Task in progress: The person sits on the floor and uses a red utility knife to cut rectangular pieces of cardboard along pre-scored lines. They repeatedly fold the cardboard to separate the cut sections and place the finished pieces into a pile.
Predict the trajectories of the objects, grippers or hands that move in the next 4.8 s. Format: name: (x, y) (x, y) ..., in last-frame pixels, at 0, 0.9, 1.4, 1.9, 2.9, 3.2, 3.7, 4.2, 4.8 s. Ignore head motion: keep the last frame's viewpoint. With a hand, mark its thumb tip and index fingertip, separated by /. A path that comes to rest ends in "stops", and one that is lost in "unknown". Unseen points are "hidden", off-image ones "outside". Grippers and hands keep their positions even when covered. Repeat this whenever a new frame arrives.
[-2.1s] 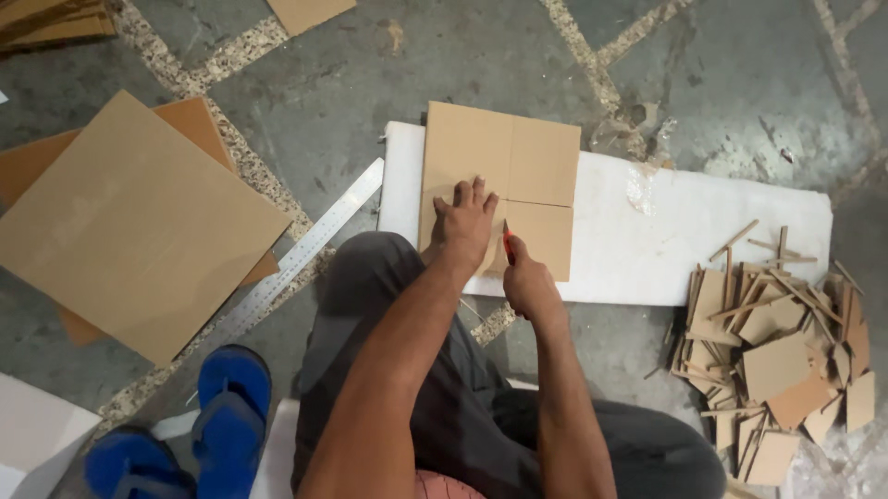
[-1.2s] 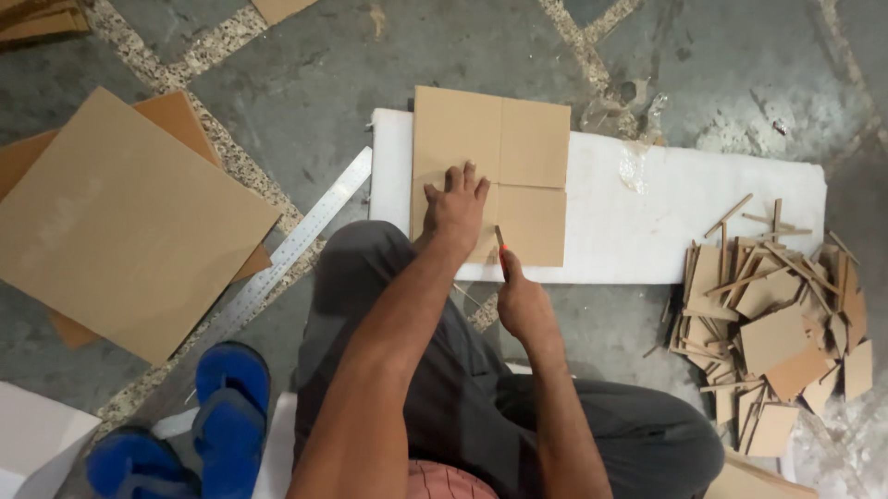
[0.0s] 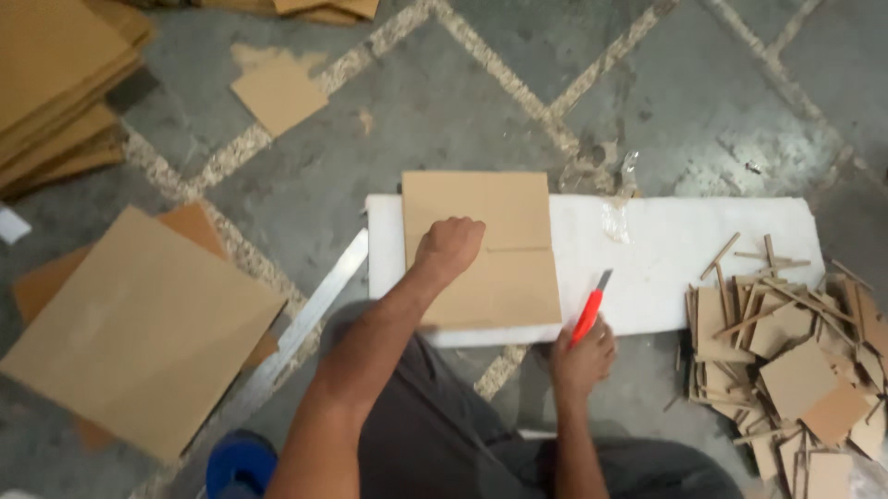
stack of scored brown cardboard sheets: (480, 247) (490, 128) (465, 128) (468, 125) (457, 79) (447, 107) (452, 99) (500, 170) (516, 217)
left hand: (469, 236)/(469, 236) (413, 102)/(394, 85) (383, 109)/(371, 101) (384, 109)/(368, 101) (383, 114)/(360, 113) (364, 98)/(334, 59) (367, 83)/(351, 53) (409, 200)/(407, 180) (422, 191)/(426, 176)
right hand: (562, 335)/(593, 320) (545, 197)/(551, 185) (510, 171)/(510, 166) (511, 169)/(513, 167) (489, 158)/(492, 155) (499, 161)/(499, 153) (496, 164)/(496, 157) (461, 239)/(463, 225) (443, 303)/(437, 292)

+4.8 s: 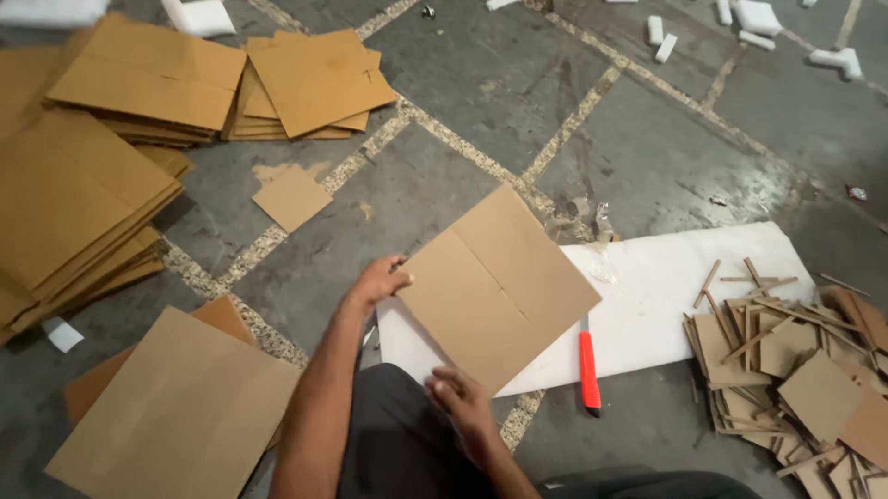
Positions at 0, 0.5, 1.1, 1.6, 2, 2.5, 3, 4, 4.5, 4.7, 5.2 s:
red utility knife: (588, 369) (588, 369) (588, 369) (588, 369) (585, 358) (588, 350) (512, 356) (524, 394) (525, 398) (524, 398) (525, 420)
stack of scored brown cardboard sheets: (498, 288) (484, 318) (487, 320) (486, 317) (484, 318) (488, 320) stops
left hand: (410, 280)/(413, 267) (424, 274)/(431, 267) (455, 311)/(457, 285) (482, 357)/(480, 309) (481, 377)/(480, 309) (482, 379)/(482, 311) (483, 364)/(484, 311) (486, 341)/(489, 315) stops
right hand: (443, 382)/(438, 372) (479, 377)/(472, 358) (481, 382)/(472, 365) (496, 370)/(486, 364) (567, 375)/(594, 355) (585, 370)/(593, 347) (518, 385)/(524, 352) (537, 437)/(529, 389) (537, 438)/(529, 390) (540, 441)/(531, 395) (540, 466)/(531, 413)

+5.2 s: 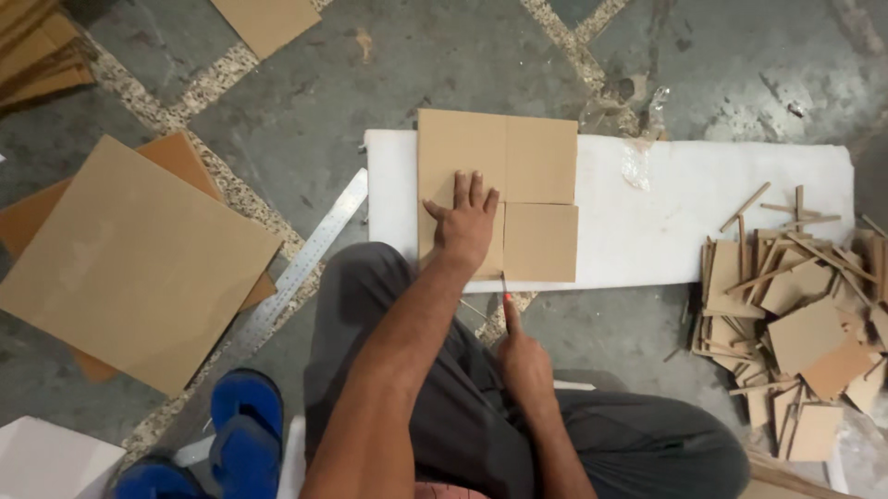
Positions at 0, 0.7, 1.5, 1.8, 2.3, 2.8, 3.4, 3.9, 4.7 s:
red utility knife: (508, 302) (512, 302) (515, 242) (514, 237) (503, 235) (506, 262) (504, 285) (623, 239) (599, 275)
stack of scored brown cardboard sheets: (497, 195) (497, 193) (498, 198) (500, 195) (503, 193) (504, 188) (498, 179) (499, 174) (495, 165)
small square cardboard offcuts: hidden hidden hidden hidden hidden hidden (546, 238) (546, 238) (800, 254)
left hand: (484, 218)/(493, 189) (481, 230)/(493, 190) (484, 219)/(493, 188) (487, 216)/(495, 188) (491, 215)/(497, 185) (489, 213)/(497, 183) (487, 208)/(495, 179) (479, 246)/(497, 178) (482, 246)/(500, 172)
right hand: (511, 345)/(516, 297) (509, 344)/(515, 296) (512, 275)/(519, 232) (513, 272)/(519, 232) (512, 262)/(513, 226) (518, 287)/(515, 252) (511, 316)/(513, 275) (602, 258)/(635, 238) (692, 273)/(687, 268)

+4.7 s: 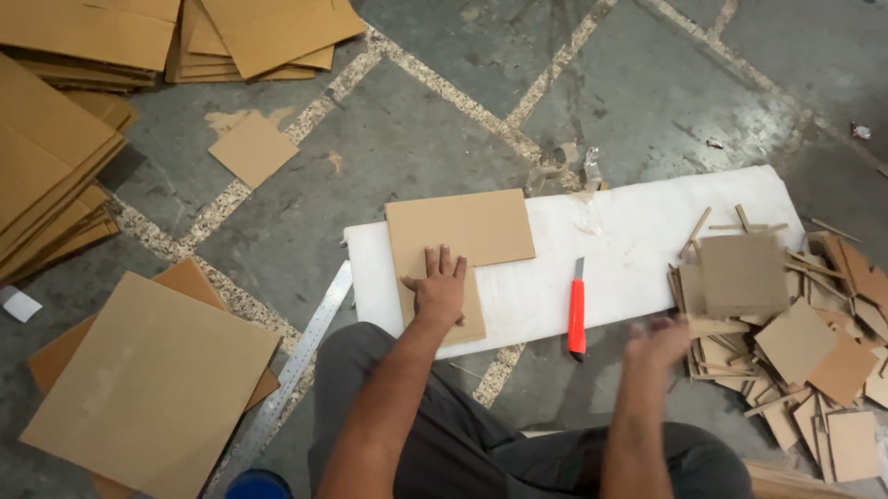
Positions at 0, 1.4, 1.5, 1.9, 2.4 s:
stack of scored brown cardboard sheets: (455, 252) (434, 148) (430, 143) (421, 144) (441, 140)
left hand: (459, 326)/(462, 257) (414, 180)/(411, 164) (398, 162)/(397, 146) (421, 138)/(415, 124) (424, 131)/(416, 124)
right hand: (664, 314)/(658, 311) (475, 128)/(470, 119) (458, 115)/(448, 109) (432, 108)/(426, 107) (491, 143)/(506, 121)

